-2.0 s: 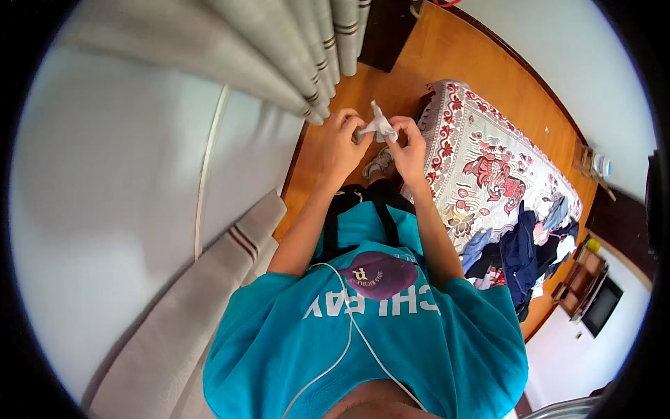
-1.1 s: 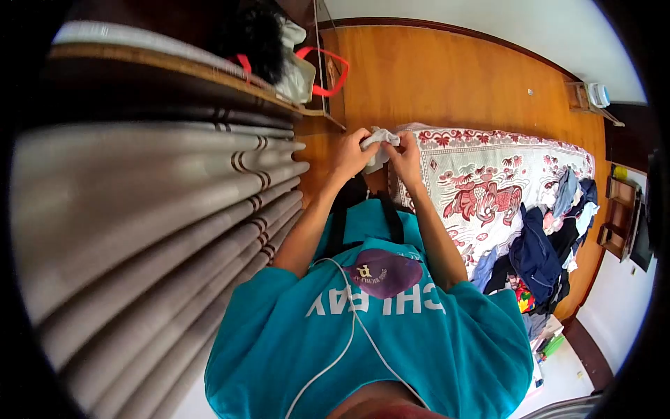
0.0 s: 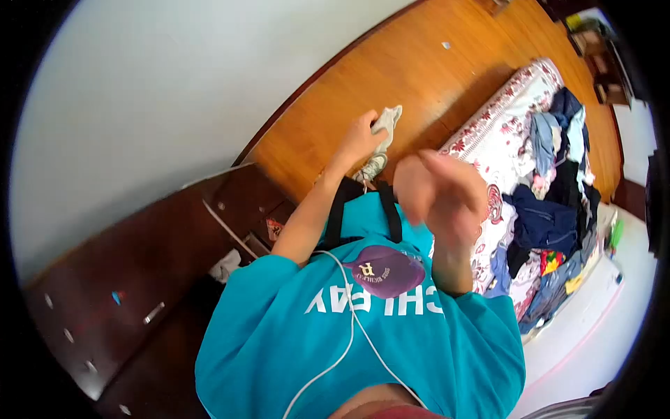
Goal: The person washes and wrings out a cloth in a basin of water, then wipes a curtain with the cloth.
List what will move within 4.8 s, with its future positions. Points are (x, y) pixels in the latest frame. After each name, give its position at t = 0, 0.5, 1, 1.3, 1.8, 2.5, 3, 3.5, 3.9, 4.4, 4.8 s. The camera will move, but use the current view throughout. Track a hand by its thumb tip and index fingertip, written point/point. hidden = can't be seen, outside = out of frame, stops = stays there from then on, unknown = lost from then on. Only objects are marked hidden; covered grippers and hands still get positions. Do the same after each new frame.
small light gray cloth: (386, 126) (451, 22) outside outside (563, 6) (603, 55) (622, 96) (634, 135) (637, 166) (637, 198) (635, 213)
left hand: (386, 132)/(377, 127) (452, 21)/(444, 20) outside outside (566, 4)/(565, 5) (603, 50)/(602, 48) (622, 92)/(622, 91) (634, 131)/(634, 129) (638, 164)/(639, 162) (639, 196)/(639, 194) (636, 212)/(636, 210)

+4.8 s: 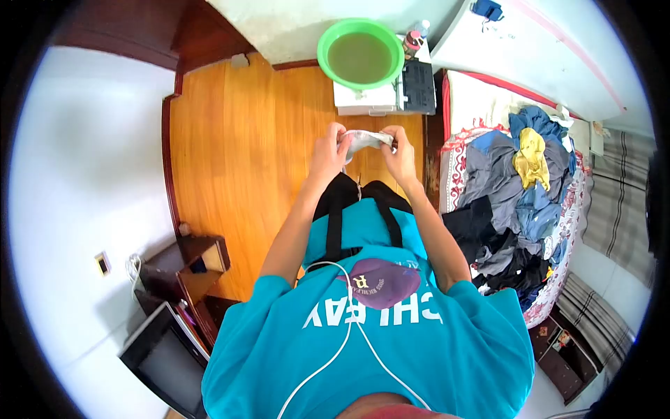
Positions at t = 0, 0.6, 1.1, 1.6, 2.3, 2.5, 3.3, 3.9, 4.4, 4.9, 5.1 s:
small light gray cloth: (364, 139) (365, 55) (364, 61) (362, 64) (355, 68) (353, 68) (360, 52) (359, 51) (359, 58) (348, 69) (351, 57)
left hand: (350, 136)/(342, 134) (356, 51)/(349, 51) (354, 75)/(353, 74) (353, 74)/(355, 69) (351, 66)/(351, 65) (346, 64)/(343, 65) (355, 50)/(360, 54) (356, 45)/(351, 49) (349, 64)/(346, 67) (343, 60)/(341, 65) (338, 50)/(340, 61)
right hand: (383, 141)/(386, 132) (376, 61)/(380, 56) (373, 76)/(374, 70) (363, 83)/(358, 73) (365, 82)/(359, 76) (355, 72)/(353, 61) (357, 50)/(363, 53) (364, 53)/(369, 51) (358, 70)/(363, 59) (352, 75)/(353, 71) (354, 58)/(357, 54)

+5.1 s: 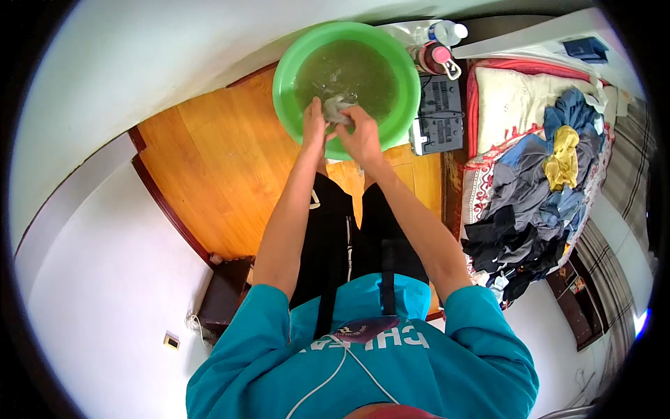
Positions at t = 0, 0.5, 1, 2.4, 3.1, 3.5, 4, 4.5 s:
small light gray cloth: (336, 109) (349, 104) (351, 107) (336, 111) (338, 111) (340, 126) (345, 130) (351, 136)
left hand: (312, 99)/(319, 104) (337, 91)/(346, 98) (345, 95)/(349, 107) (325, 117)/(330, 117) (331, 101)/(345, 103) (338, 102)/(343, 108) (337, 98)/(343, 106) (348, 120)/(344, 120)
right hand: (343, 122)/(345, 110) (347, 109)/(359, 106) (350, 110)/(357, 118) (356, 117)/(351, 103) (341, 106)/(350, 101) (341, 106)/(348, 113) (338, 102)/(346, 111) (373, 138)/(381, 139)

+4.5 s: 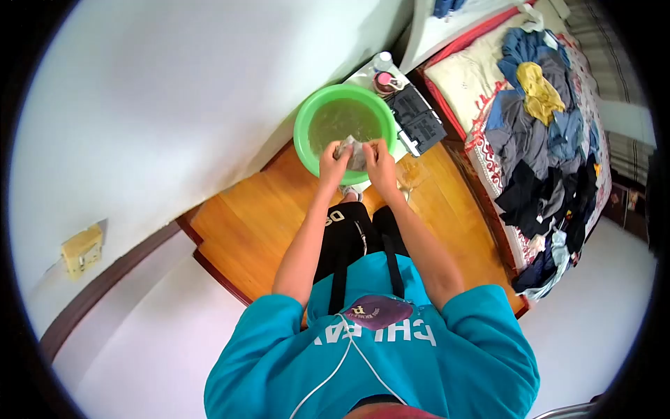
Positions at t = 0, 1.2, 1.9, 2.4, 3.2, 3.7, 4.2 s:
small light gray cloth: (353, 153) (482, 313) (499, 332) (495, 350) (519, 356) (533, 350) (550, 339)
left hand: (347, 144)/(346, 148) (487, 308)/(491, 301) (505, 330)/(501, 330) (500, 354)/(497, 353) (521, 353)/(526, 350) (536, 345)/(537, 344) (553, 336)/(552, 335)
right hand: (364, 146)/(370, 146) (481, 323)/(482, 323) (496, 340)/(496, 339) (492, 351)/(488, 349) (515, 361)/(513, 362) (532, 353)/(530, 354) (547, 342)/(547, 341)

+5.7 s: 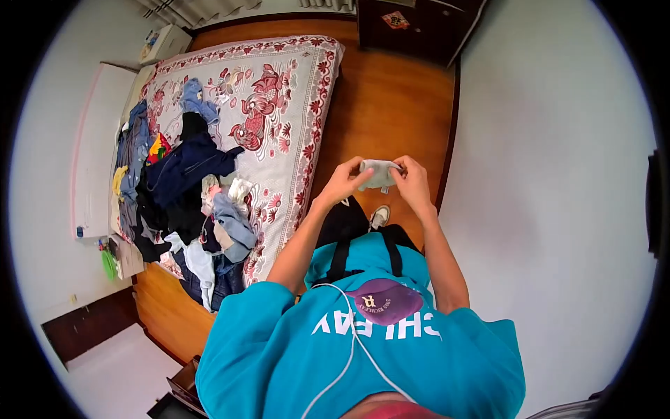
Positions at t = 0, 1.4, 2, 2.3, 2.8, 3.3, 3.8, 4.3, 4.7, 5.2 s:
small light gray cloth: (379, 174) outside outside outside outside outside (175, 2) (169, 1) (167, 3) outside
left hand: (371, 171)/(370, 173) outside outside outside outside outside (172, 3)/(177, 2) (165, 7)/(168, 9) (164, 5)/(168, 2) outside
right hand: (392, 170)/(395, 166) outside outside outside outside outside outside (169, 1)/(168, 0) (168, 2)/(166, 2) outside

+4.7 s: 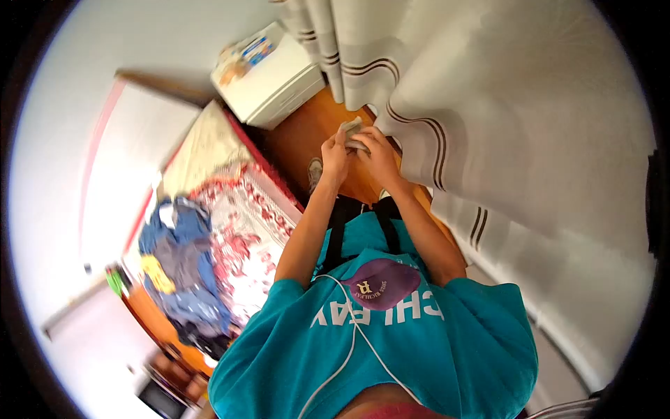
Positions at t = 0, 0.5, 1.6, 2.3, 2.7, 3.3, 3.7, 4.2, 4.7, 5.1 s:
small light gray cloth: (353, 134) (384, 140) (415, 28) (437, 42) (431, 13) (437, 19) (421, 21) (388, 45) (400, 41) (436, 46)
left hand: (341, 127)/(356, 128) (381, 150)/(384, 146) (384, 31)/(397, 26) (399, 51)/(428, 45) (402, 25)/(424, 11) (417, 27)/(424, 12) (413, 12)/(410, 4) (394, 25)/(393, 30) (377, 32)/(377, 55) (429, 39)/(424, 45)
right hand: (358, 149)/(354, 137) (392, 141)/(385, 139) (390, 38)/(409, 33) (436, 54)/(439, 49) (426, 27)/(432, 21) (433, 35)/(440, 33) (416, 43)/(423, 36) (391, 55)/(387, 57) (415, 44)/(411, 44) (447, 63)/(447, 62)

